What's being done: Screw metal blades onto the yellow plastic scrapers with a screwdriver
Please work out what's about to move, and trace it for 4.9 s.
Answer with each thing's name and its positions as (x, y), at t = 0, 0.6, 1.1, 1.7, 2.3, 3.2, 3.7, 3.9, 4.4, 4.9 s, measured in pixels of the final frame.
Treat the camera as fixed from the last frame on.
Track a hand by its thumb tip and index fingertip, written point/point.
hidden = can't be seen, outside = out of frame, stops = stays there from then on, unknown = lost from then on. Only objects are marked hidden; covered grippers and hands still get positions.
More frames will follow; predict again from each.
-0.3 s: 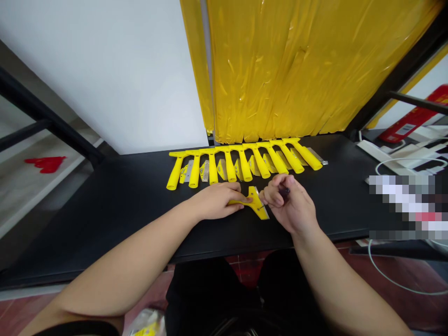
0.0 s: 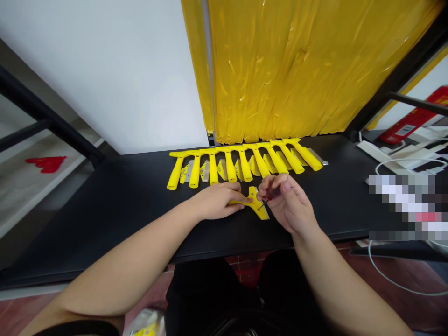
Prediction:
yellow plastic scraper: (245, 201) (245, 201) (245, 200) (238, 192) (234, 186) (225, 185) (227, 182) (227, 183) (226, 183) (217, 182)
small dark screwdriver: (274, 195) (278, 193) (283, 192) (291, 185) (254, 169) (265, 183) (259, 177) (257, 180) (255, 183) (262, 189)
left hand: (241, 207)/(253, 204) (242, 207)/(254, 204) (242, 207)/(254, 203) (236, 197)/(247, 190) (231, 193)/(242, 186) (223, 191)/(232, 187) (227, 190)/(234, 183) (227, 189)/(234, 183) (226, 191)/(234, 183) (222, 185)/(228, 178)
right hand: (282, 182)/(278, 192) (292, 177)/(278, 184) (301, 172)/(285, 185) (311, 165)/(300, 175) (242, 179)/(242, 167) (254, 194)/(254, 195) (245, 189)/(244, 175) (244, 192)/(243, 178) (243, 189)/(243, 190) (256, 199)/(254, 200)

